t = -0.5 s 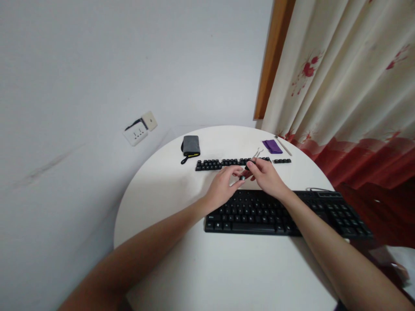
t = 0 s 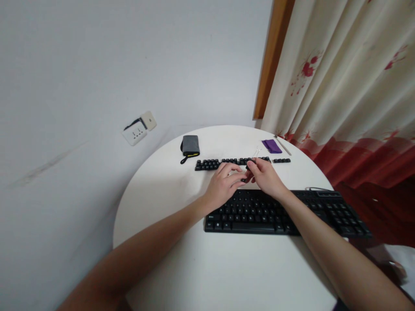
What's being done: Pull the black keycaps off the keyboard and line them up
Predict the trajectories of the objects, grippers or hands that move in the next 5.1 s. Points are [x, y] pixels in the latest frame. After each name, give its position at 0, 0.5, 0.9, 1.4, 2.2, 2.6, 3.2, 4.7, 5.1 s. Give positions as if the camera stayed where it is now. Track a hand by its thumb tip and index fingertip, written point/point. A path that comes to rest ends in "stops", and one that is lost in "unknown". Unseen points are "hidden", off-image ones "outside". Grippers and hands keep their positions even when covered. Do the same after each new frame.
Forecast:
black keyboard: [281, 213] [281, 213] [281, 213] [281, 213] [281, 213] [281, 213] [281, 213] [280, 212] [251, 209]
wire keycap puller: [251, 163] [251, 164] [253, 161] [253, 162] [252, 162] [252, 162] [253, 162] [267, 155] [261, 155]
black keycap: [244, 181] [243, 180] [228, 168] [226, 171] [224, 169] stops
left hand: [244, 182]/[246, 179] [245, 181]/[246, 178] [230, 170]/[229, 167] [228, 174]/[227, 169] [225, 170]/[223, 158] [224, 170]/[221, 157] [223, 170]/[221, 157] [249, 238]/[256, 189] [217, 234]/[230, 188]
right hand: [247, 161]/[248, 171] [246, 163]/[248, 173] [249, 160]/[251, 168] [249, 160]/[251, 170] [249, 162]/[250, 171] [248, 162]/[250, 171] [248, 162]/[249, 170] [264, 151]/[264, 162] [256, 154]/[257, 164]

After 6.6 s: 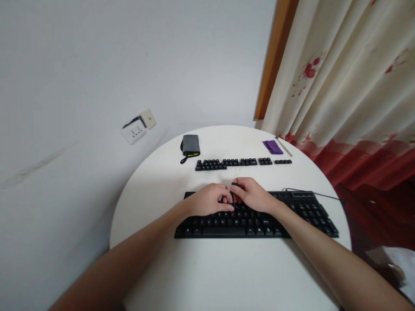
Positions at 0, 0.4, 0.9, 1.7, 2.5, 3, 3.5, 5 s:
wire keycap puller: [234, 186] [240, 175] [240, 176] [252, 167] [265, 156] [265, 157] [265, 157] [251, 168]
black keycap: hidden [231, 191] [234, 191] [238, 180] [228, 169] [229, 168] [228, 167] hidden
left hand: [232, 211]/[229, 208] [233, 194]/[235, 186] [233, 193]/[235, 190] [237, 182]/[237, 178] [230, 172]/[231, 170] [229, 170]/[234, 160] [228, 169]/[233, 159] [235, 170]/[239, 170]
right hand: [230, 188]/[233, 198] [235, 177]/[237, 183] [236, 176]/[235, 178] [248, 163]/[247, 168] [261, 155]/[260, 160] [261, 155]/[259, 160] [261, 155]/[260, 160] [248, 167]/[247, 175]

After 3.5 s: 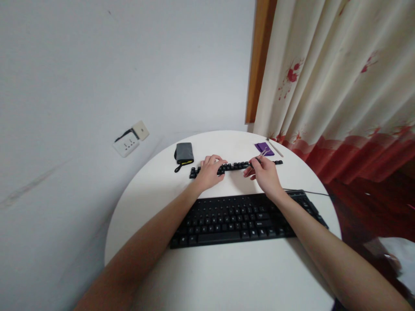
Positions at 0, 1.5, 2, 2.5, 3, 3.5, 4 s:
wire keycap puller: [255, 160] [242, 172] [234, 198] [230, 190] [245, 168] stops
left hand: [222, 174]/[227, 164] [228, 175]/[232, 175] [228, 180]/[231, 181] [227, 182]/[231, 183] [229, 175]/[235, 175] [233, 182]/[235, 175] [233, 180]/[236, 177]
right hand: [251, 159]/[250, 163] [239, 172]/[239, 179] [231, 206]/[231, 210] [227, 192]/[234, 203] [242, 164]/[243, 175] [237, 171]/[237, 177] [238, 171]/[238, 173]

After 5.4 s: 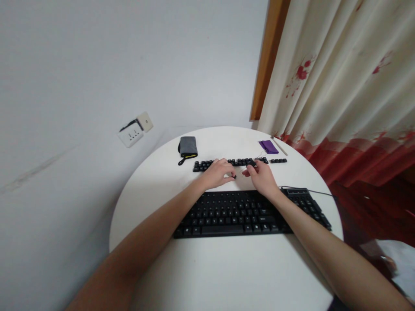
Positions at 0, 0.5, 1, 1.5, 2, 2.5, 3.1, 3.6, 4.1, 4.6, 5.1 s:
wire keycap puller: [253, 165] [254, 165] [254, 164] [254, 164] [254, 164] [254, 163] [256, 162] [255, 163] [253, 163] [239, 187] [241, 187]
black keycap: [234, 177] [235, 176] [233, 171] [231, 169] stops
left hand: [235, 179]/[234, 178] [234, 177]/[235, 178] [225, 173]/[234, 171] [224, 169]/[232, 170] [224, 171]/[230, 173] [224, 172]/[231, 173] [223, 167]/[228, 172] [225, 172]/[232, 173] [219, 165]/[226, 166] [224, 166]/[229, 169] [225, 166]/[230, 170]
right hand: [248, 166]/[247, 167] [249, 165]/[248, 167] [250, 164]/[250, 165] [249, 164]/[249, 165] [249, 164]/[248, 165] [249, 164]/[249, 165] [250, 162]/[251, 166] [250, 163]/[250, 166] [248, 163]/[249, 168] [240, 192]/[235, 196] [240, 195]/[242, 199]

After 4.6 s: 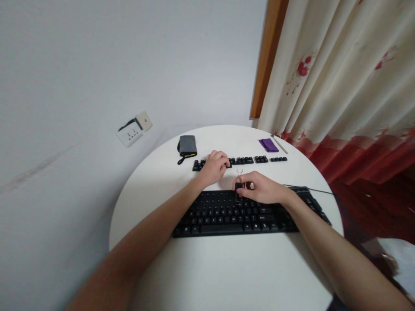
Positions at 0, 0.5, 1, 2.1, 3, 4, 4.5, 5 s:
wire keycap puller: [239, 186] [240, 186] [250, 160] [250, 163] [264, 152] stops
black keycap: hidden hidden [239, 173] [238, 174] [238, 169] [234, 165] stops
left hand: [223, 165]/[229, 168] [225, 165]/[230, 168] [227, 160]/[231, 158] [240, 178]/[241, 173] [239, 173]/[238, 169] [234, 168]/[234, 156] stops
right hand: [240, 191]/[235, 195] [239, 194]/[242, 198] [245, 163]/[245, 167] [244, 163]/[244, 163] [258, 152]/[258, 156] stops

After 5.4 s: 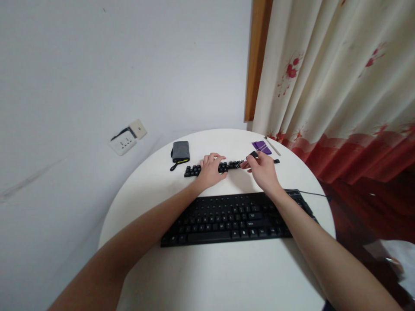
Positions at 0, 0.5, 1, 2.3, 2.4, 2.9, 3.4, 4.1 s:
wire keycap puller: [254, 155] [253, 155] [252, 155] [259, 153] [260, 152] [239, 187] [235, 194] [241, 165]
left hand: [226, 172]/[225, 160] [213, 167]/[223, 158] [212, 169]/[223, 159] [214, 166]/[221, 167] [226, 183]/[232, 187] [231, 187]/[237, 189] [232, 186]/[237, 190] [234, 183]/[234, 176]
right hand: [247, 156]/[248, 159] [247, 156]/[247, 159] [246, 156]/[246, 160] [253, 152]/[253, 157] [253, 152]/[253, 158] [239, 195]/[245, 202] [236, 201]/[241, 208] [237, 167]/[239, 173]

